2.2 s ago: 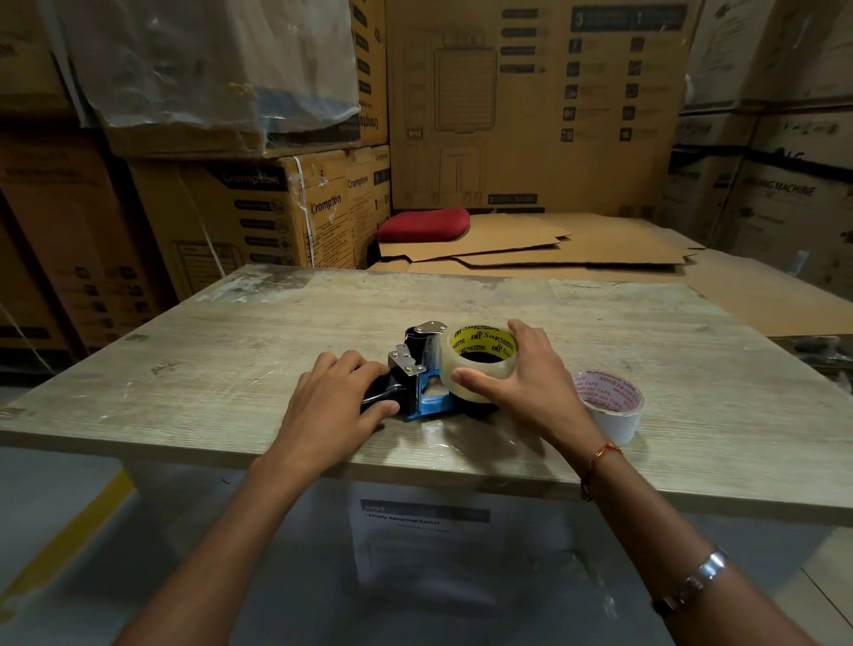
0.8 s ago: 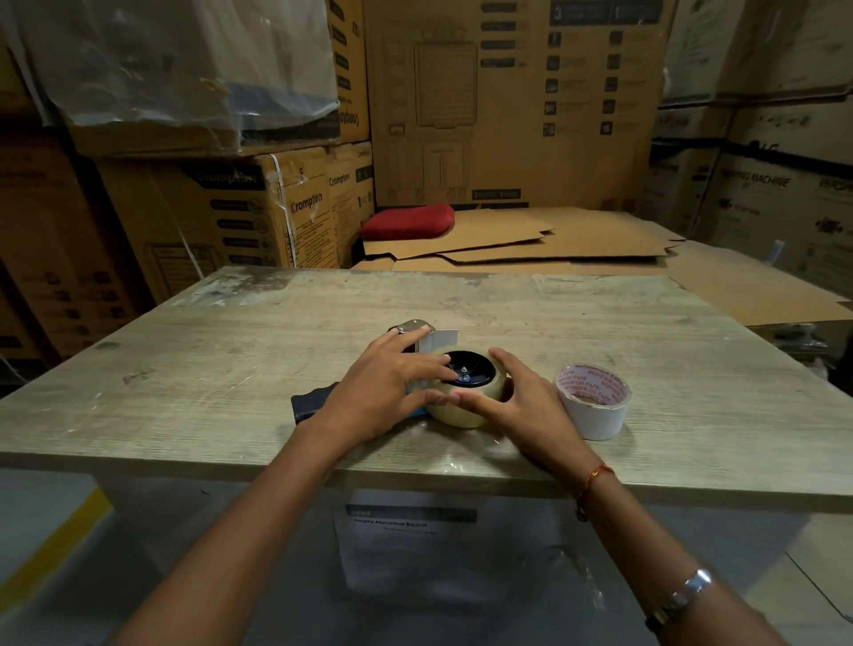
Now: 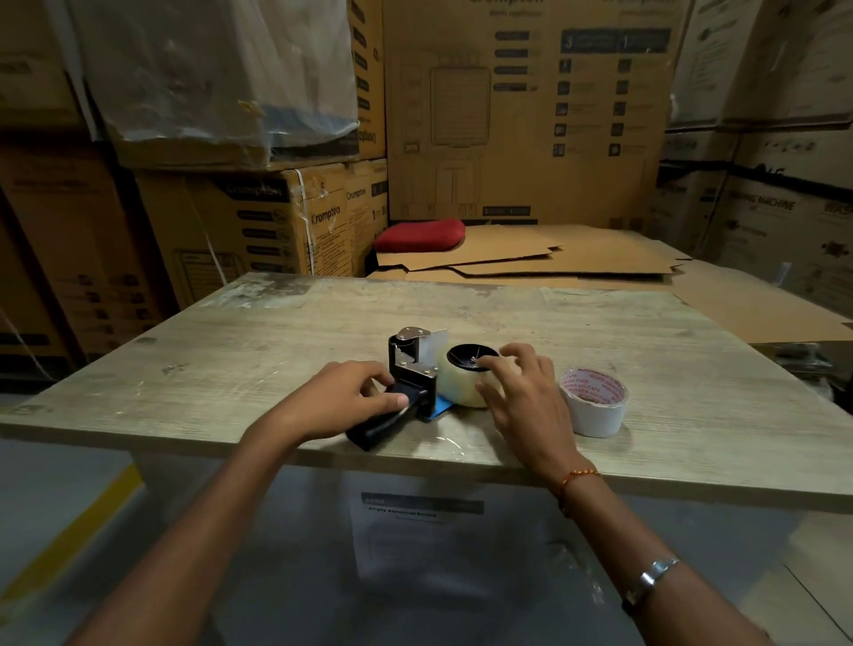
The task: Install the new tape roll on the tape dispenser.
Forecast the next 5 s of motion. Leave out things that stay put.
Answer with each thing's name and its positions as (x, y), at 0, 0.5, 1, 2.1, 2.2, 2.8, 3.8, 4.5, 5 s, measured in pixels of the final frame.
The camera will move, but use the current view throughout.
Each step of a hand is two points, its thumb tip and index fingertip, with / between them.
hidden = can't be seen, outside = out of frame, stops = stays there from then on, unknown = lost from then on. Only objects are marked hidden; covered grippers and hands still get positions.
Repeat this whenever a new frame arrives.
blue and black tape dispenser: (418, 386) (449, 399) (452, 389) (426, 382) (427, 383) (449, 377) (453, 372) (460, 375) (464, 374)
clear packing tape roll: (468, 373) (471, 362) (459, 356) (444, 350) (439, 351) (427, 349) (434, 350) (444, 352) (442, 353)
left hand: (406, 396)/(396, 381) (433, 415)/(449, 404) (417, 383)/(424, 350) (423, 384)/(423, 351) (425, 387)/(424, 355) (427, 382)/(435, 361) (412, 351)/(432, 331) (415, 350)/(433, 335) (414, 345)/(428, 329)
right hand: (480, 387)/(482, 363) (454, 394)/(464, 368) (475, 399)/(470, 360) (443, 387)/(449, 366) (452, 385)/(456, 351) (465, 356)/(470, 346) (457, 377)/(464, 384) (464, 387)/(473, 397) (471, 391)/(480, 400)

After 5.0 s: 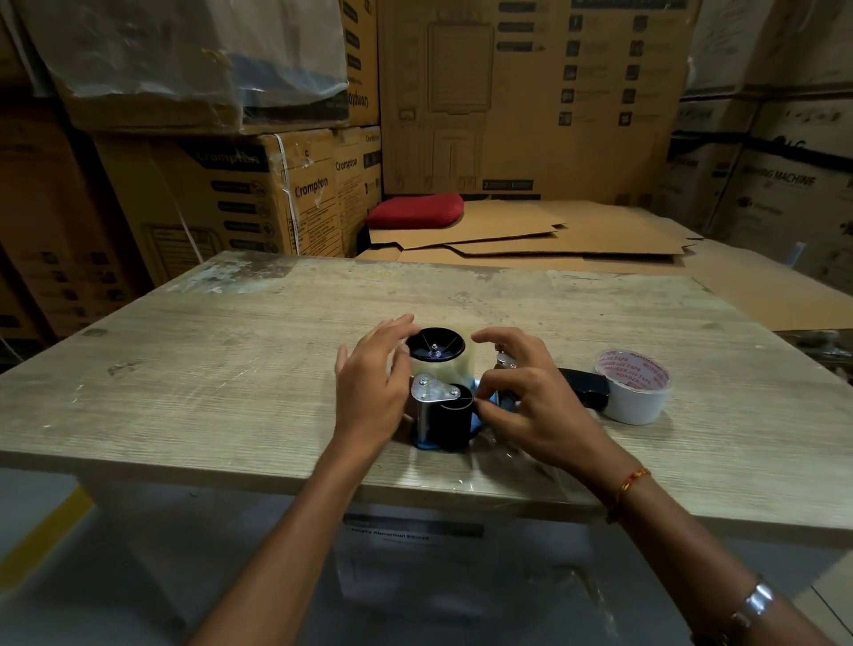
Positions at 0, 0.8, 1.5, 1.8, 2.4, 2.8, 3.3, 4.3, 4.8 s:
blue and black tape dispenser: (464, 402) (478, 397) (477, 379) (479, 376) (479, 369) (481, 374) (478, 368) (469, 372) (469, 373)
clear packing tape roll: (436, 356) (440, 351) (454, 334) (455, 330) (457, 332) (456, 333) (455, 324) (449, 329) (447, 329)
left hand: (402, 346)/(420, 326) (457, 408)/(455, 363) (454, 378)/(457, 339) (463, 375)/(458, 332) (465, 412)/(450, 420) (446, 401)/(448, 414) (434, 392)/(438, 402) (401, 368)/(410, 375) (399, 380)/(418, 375)
right hand: (471, 402)/(481, 414) (480, 403)/(497, 421) (484, 413)/(511, 424) (478, 412)/(497, 421) (472, 383)/(470, 409) (492, 387)/(496, 339) (487, 381)/(502, 325) (479, 379)/(490, 321) (491, 377)/(489, 322)

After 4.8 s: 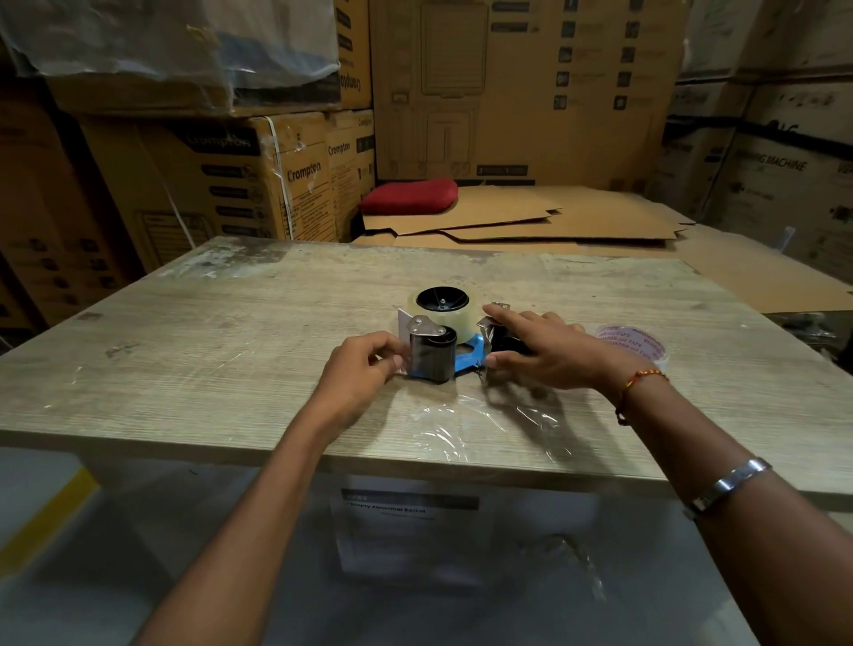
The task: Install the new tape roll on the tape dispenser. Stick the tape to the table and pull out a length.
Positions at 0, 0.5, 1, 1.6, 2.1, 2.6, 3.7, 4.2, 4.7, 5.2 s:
blue and black tape dispenser: (464, 352) (465, 351) (464, 353) (460, 362) (444, 350) (441, 271) (495, 159) (479, 210) (506, 247) (532, 296)
clear packing tape roll: (443, 309) (441, 309) (437, 309) (457, 318) (459, 313) (451, 241) (509, 116) (488, 155) (517, 195) (547, 248)
left hand: (396, 359)/(414, 354) (395, 360)/(413, 358) (394, 363)/(410, 361) (373, 332)/(367, 338) (382, 317)/(398, 335) (369, 240)/(378, 254) (404, 167)/(426, 220) (434, 213)/(436, 238) (459, 258)/(465, 248) (491, 288)/(500, 278)
right hand: (486, 355)/(483, 302) (483, 355)/(482, 305) (474, 341)/(486, 303) (471, 367)/(482, 368) (457, 353)/(455, 358) (451, 267)/(443, 281) (512, 156)/(513, 164) (483, 198)/(516, 162) (454, 230)/(546, 211) (493, 286)/(582, 269)

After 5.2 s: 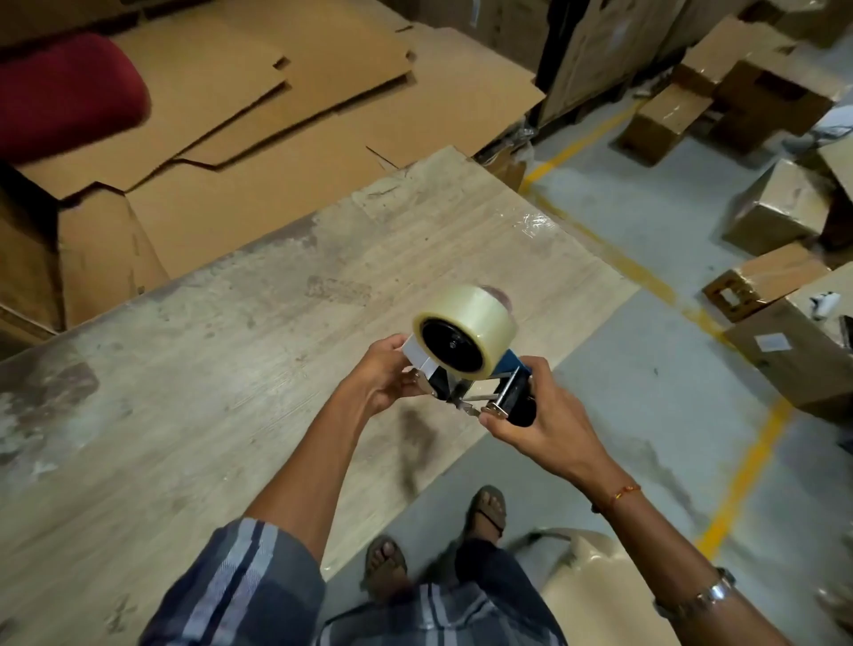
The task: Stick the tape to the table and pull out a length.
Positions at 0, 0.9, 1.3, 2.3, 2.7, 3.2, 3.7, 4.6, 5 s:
blue and black tape dispenser: (480, 382) (519, 421) (520, 424) (515, 438) (516, 438) (520, 443) (545, 465) (563, 490) (582, 461)
clear packing tape roll: (462, 333) (514, 376) (507, 381) (515, 405) (509, 400) (514, 407) (543, 433) (572, 447) (606, 416)
left hand: (424, 358)/(427, 349) (452, 392)/(462, 391) (458, 383)/(461, 383) (475, 391)/(447, 342) (474, 388)/(446, 339) (470, 386)/(447, 339) (482, 382)/(448, 338) (493, 411)/(472, 367) (504, 418)/(487, 374)
right hand: (480, 417)/(510, 367) (525, 449)/(554, 405) (518, 449)/(547, 410) (513, 462)/(546, 422) (512, 454)/(546, 419) (519, 462)/(553, 425) (548, 488)/(579, 452) (559, 514)/(590, 498) (572, 478)/(599, 468)

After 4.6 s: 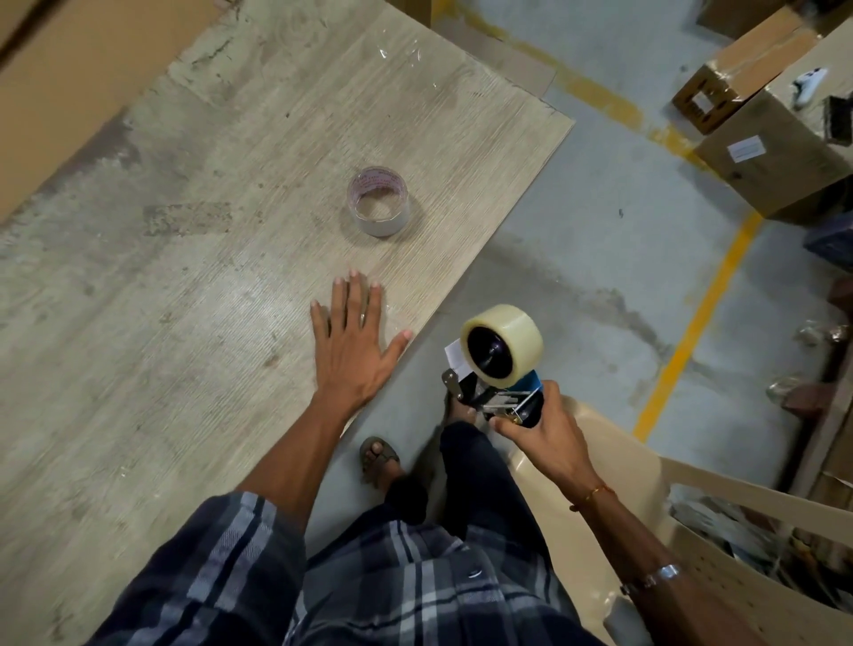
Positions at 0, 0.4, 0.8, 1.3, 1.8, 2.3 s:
blue and black tape dispenser: (496, 393) (507, 364) (436, 338) (250, 327) (205, 311) (222, 285)
clear packing tape roll: (501, 345) (529, 307) (447, 259) (199, 228) (144, 264) (159, 257)
left hand: (404, 328)/(371, 280) (419, 332)/(394, 284) (380, 285)/(389, 302) (154, 317)/(181, 297) (141, 311)/(152, 326) (177, 303)/(183, 323)
right hand: (492, 420)/(526, 394) (495, 387)/(528, 365) (442, 336)/(450, 344) (263, 308)/(271, 314) (197, 297)/(227, 292) (228, 273)/(225, 256)

